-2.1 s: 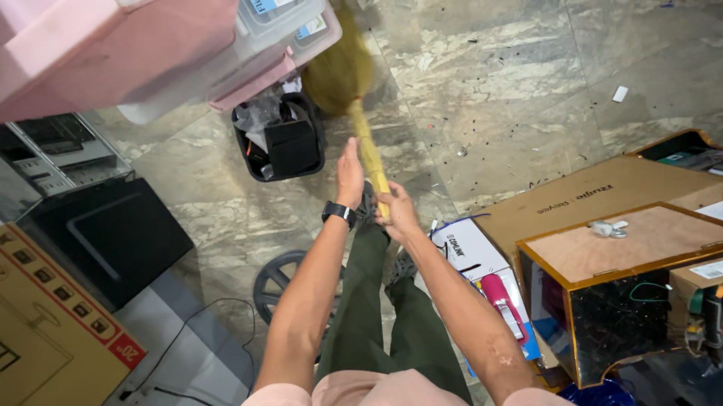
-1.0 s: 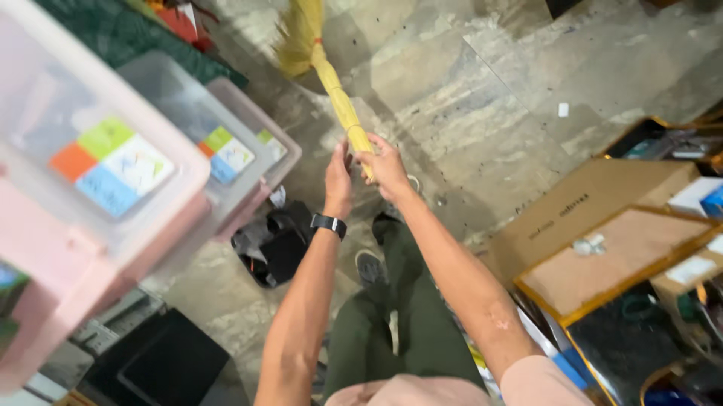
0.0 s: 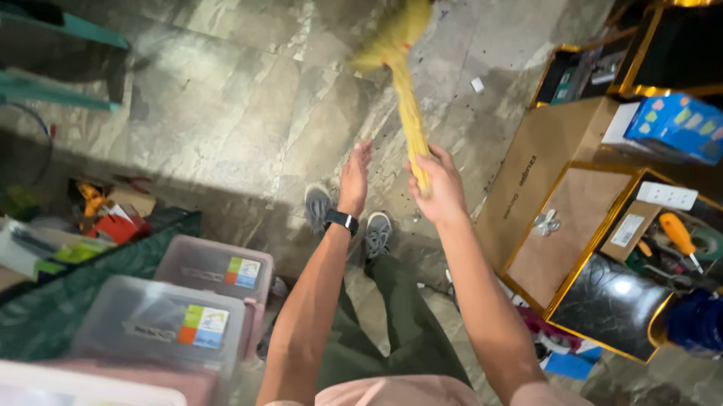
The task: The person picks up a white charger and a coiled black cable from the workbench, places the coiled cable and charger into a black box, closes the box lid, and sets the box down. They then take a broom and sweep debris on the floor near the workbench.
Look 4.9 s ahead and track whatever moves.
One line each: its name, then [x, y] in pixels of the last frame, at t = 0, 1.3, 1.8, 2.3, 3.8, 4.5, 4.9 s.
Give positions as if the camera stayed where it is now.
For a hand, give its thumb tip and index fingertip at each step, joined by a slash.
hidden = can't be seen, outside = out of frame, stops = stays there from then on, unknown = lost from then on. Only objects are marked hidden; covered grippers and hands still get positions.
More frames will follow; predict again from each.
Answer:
yellow grass broom: [398, 63] outside outside [529, 76] [448, 192] [439, 218] [391, 159]
left hand: [357, 134]/[372, 130] outside outside/[555, 23] [526, 5]/[510, 38] [462, 76]/[443, 92] [450, 89]/[439, 103] [444, 91]/[430, 104]
right hand: [416, 152]/[423, 138] [520, 26]/[518, 38] [583, 29]/[574, 43] [480, 103]/[477, 106] [417, 137]/[419, 167] [356, 133]/[363, 171] [377, 91]/[371, 126]

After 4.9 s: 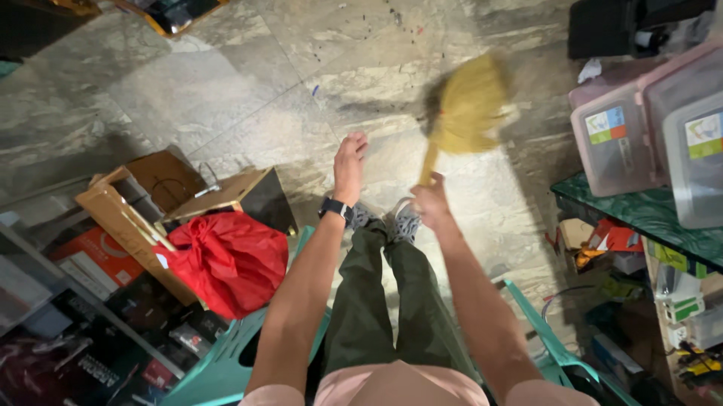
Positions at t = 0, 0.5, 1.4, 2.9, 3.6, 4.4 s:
yellow grass broom: [442, 120] [378, 44] [339, 120] [467, 18] outside outside
small dark debris bits: [367, 28] [367, 28] [367, 28] outside outside outside
left hand: [352, 132]/[364, 128] [320, 133]/[339, 131] [338, 154]/[343, 151] [446, 109]/[449, 93] [413, 58]/[420, 48] [387, 45]/[397, 36]
right hand: [405, 182]/[426, 159] [354, 137]/[374, 107] [392, 159]/[385, 134] [602, 88]/[577, 61] outside [492, 51]/[501, 11]

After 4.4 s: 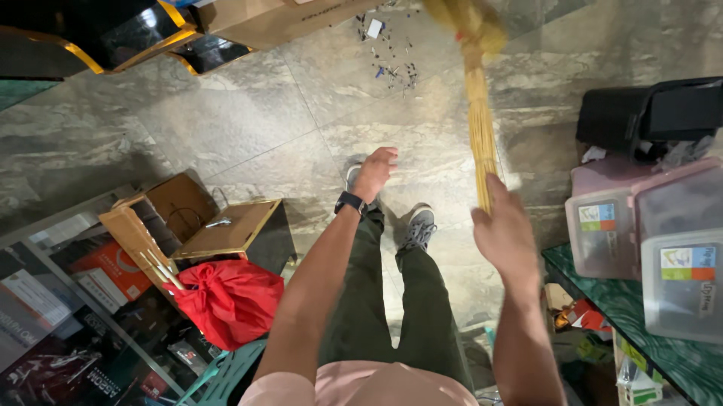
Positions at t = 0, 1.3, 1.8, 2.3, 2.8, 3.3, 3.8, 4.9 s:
yellow grass broom: [471, 51] [436, 164] [410, 174] [397, 203] [580, 133] [668, 198] [667, 193] [375, 259]
small dark debris bits: [395, 70] hidden [409, 94] [376, 66] stops
left hand: [394, 152]/[404, 145] [410, 166]/[424, 157] [398, 191]/[409, 178] [388, 190]/[401, 179] [497, 192]/[504, 171] [625, 229]/[624, 229] [571, 211]/[569, 208] outside
right hand: [477, 210]/[491, 172] [440, 204]/[432, 176] [431, 214]/[423, 180] [481, 271]/[475, 234] [613, 208]/[623, 175] outside [718, 241]/outside [81, 48]/[48, 19]

